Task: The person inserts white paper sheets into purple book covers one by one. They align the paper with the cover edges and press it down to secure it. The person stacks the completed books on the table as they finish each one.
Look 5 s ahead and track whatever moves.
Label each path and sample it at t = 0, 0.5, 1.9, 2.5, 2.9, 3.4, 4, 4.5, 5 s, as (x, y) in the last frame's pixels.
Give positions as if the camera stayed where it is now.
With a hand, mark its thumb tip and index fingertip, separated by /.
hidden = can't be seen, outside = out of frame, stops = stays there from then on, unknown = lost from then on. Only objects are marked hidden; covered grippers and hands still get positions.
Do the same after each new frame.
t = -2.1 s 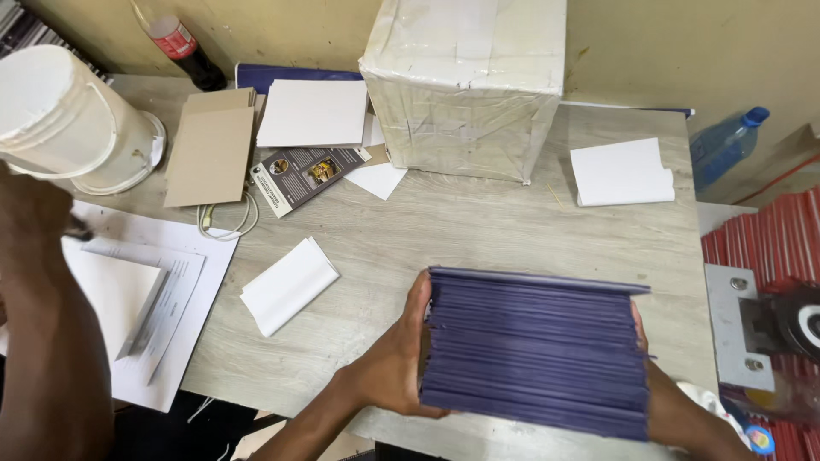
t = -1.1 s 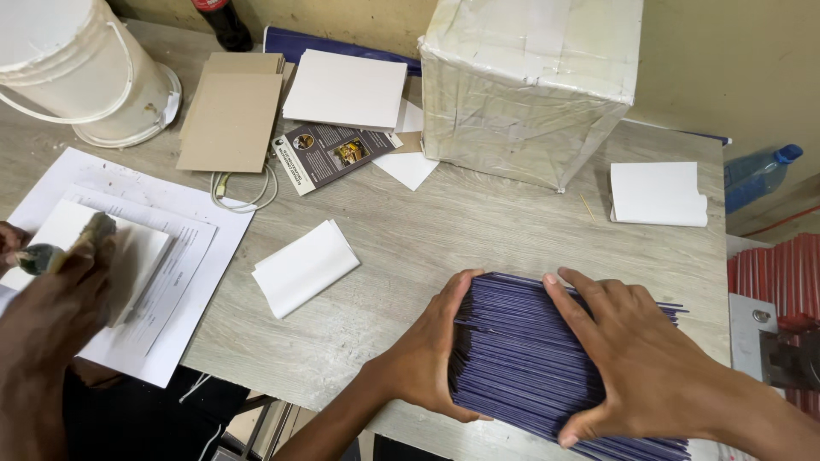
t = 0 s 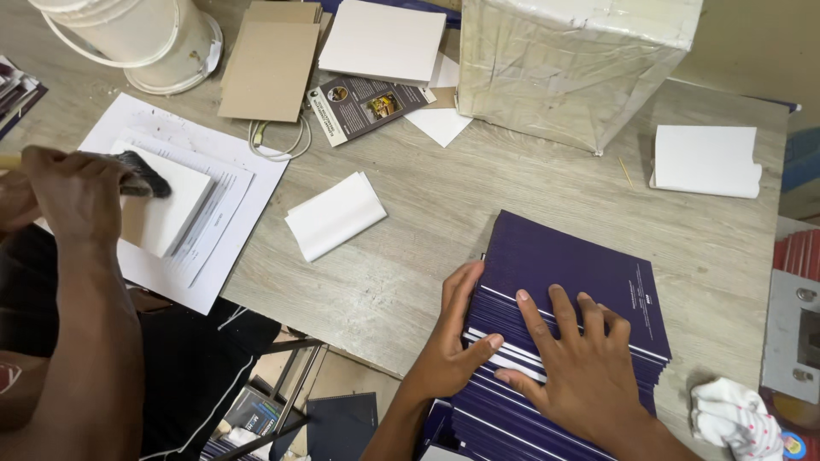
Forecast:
large stack of purple book covers: (564, 333) (562, 341) (578, 338) (607, 307) (618, 270) (605, 244) (590, 233) (597, 221) (590, 219)
left hand: (499, 339)/(489, 274) (511, 284)/(501, 246) (489, 377)/(514, 275) (509, 334)/(516, 218) (523, 302)/(512, 194) (497, 302)/(500, 183) (528, 289)/(502, 166) (575, 308)/(629, 160) (574, 269)/(629, 169)
right hand: (500, 382)/(522, 302) (550, 380)/(557, 307) (677, 405)/(653, 361) (709, 335)/(678, 296) (662, 342)/(723, 237) (636, 319)/(711, 217) (605, 312)/(673, 240) (601, 300)/(678, 212) (605, 304)/(681, 204)

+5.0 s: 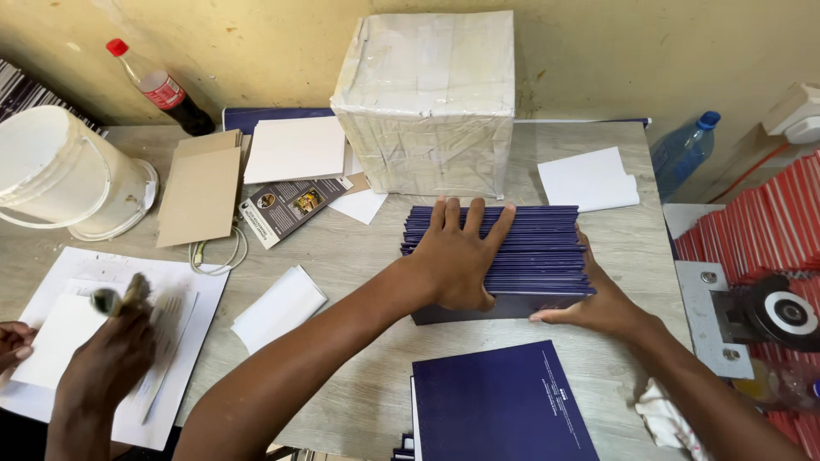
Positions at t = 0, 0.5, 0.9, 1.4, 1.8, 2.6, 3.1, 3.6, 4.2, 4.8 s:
large stack of purple book covers: (497, 262) (485, 262) (485, 261) (471, 268) (467, 267) (492, 268) (498, 266) (492, 265) (471, 237) (470, 242)
left hand: (490, 312)/(511, 215) (478, 321)/(487, 215) (450, 312)/(468, 219) (386, 268)/(396, 208) (371, 294)/(401, 214) (442, 320)/(416, 223) (456, 313)/(405, 222) (448, 311)/(399, 225) (437, 192)/(398, 195) (413, 195)/(409, 183)
right hand: (536, 337)/(571, 231) (505, 326)/(496, 218) (512, 320)/(488, 221) (507, 327)/(487, 231) (503, 325)/(485, 230) (609, 344)/(591, 235) (539, 327)/(599, 228) (527, 325)/(584, 229) (511, 209)/(522, 238) (542, 212)/(524, 217)

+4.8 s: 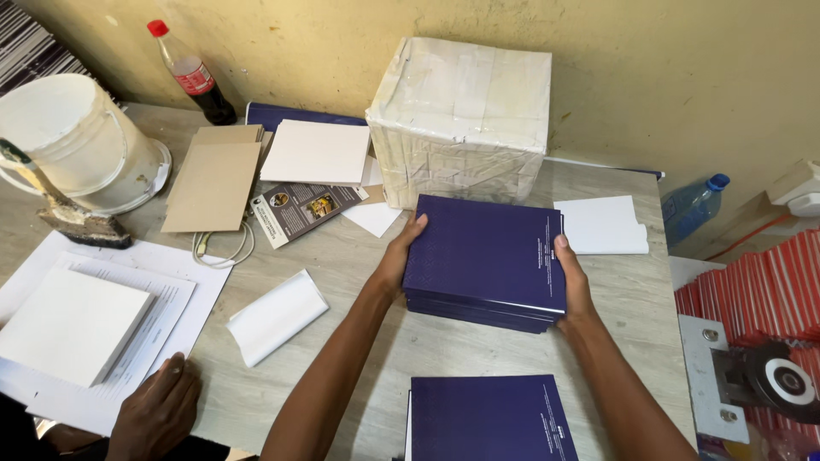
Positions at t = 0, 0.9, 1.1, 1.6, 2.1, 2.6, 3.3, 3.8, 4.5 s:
small bunch of purple book covers: (488, 420) (495, 449) (504, 457) outside outside (538, 447) (522, 449) (510, 432) (503, 226)
left hand: (435, 213)/(429, 200) (426, 451)/(416, 416) (417, 445)/(409, 407) outside outside outside/(458, 441) outside/(455, 439) (460, 437)/(471, 445) (494, 183)/(467, 161)
right hand: (559, 243)/(539, 246) (572, 454)/(566, 458) outside/(587, 456) outside outside outside/(580, 447) outside/(527, 452) (507, 455)/(531, 441) (536, 148)/(563, 202)

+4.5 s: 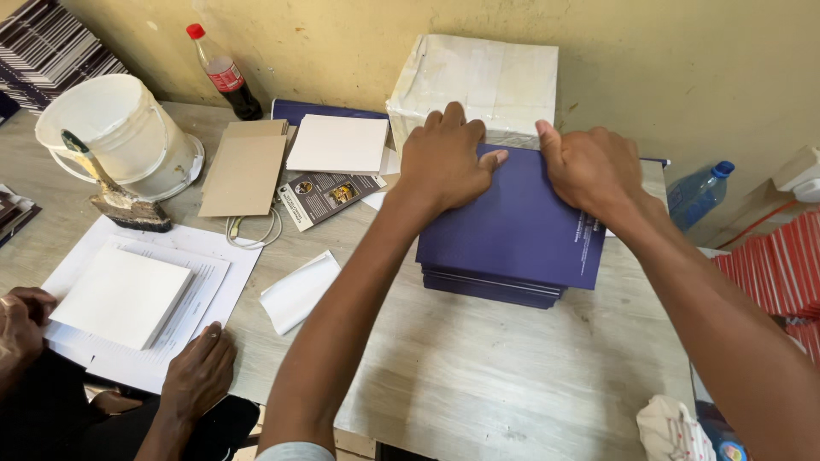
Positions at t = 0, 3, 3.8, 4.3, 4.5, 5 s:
stack of unlined purple covers: hidden outside (519, 382) (510, 409) (499, 402) (525, 396)
purple cover with beige inner board: hidden outside outside (514, 407) (505, 393) (510, 399)
left hand: (504, 174)/(480, 155) outside (472, 429)/(434, 336) (475, 385)/(460, 363) (471, 366)/(425, 326) (308, 264)/(307, 266)
right hand: (543, 144)/(568, 194) outside (552, 428)/(556, 392) (553, 400)/(568, 387) (549, 391)/(583, 375) (617, 411)/(631, 390)

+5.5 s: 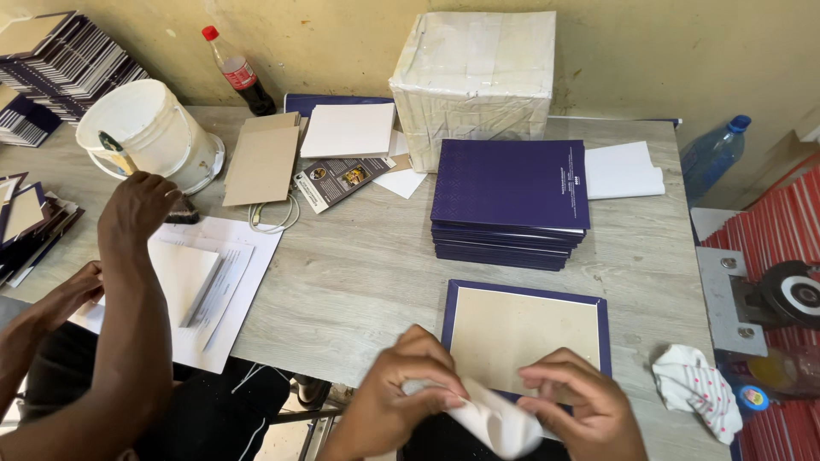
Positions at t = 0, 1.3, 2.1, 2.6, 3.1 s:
purple cover with beige inner board: (527, 342) (527, 355) (537, 377) (545, 378) (532, 378)
curled white paper sheet: (484, 412) (528, 348) (539, 382) (546, 380) (535, 382)
left hand: (466, 405)/(466, 402) (467, 308)/(448, 283) (453, 326)/(457, 316) (455, 333)/(449, 369) (440, 327)/(430, 366)
right hand: (526, 412)/(521, 383) (598, 337)/(607, 319) (632, 338)/(621, 339) (633, 339)/(630, 341) (660, 345)/(620, 343)

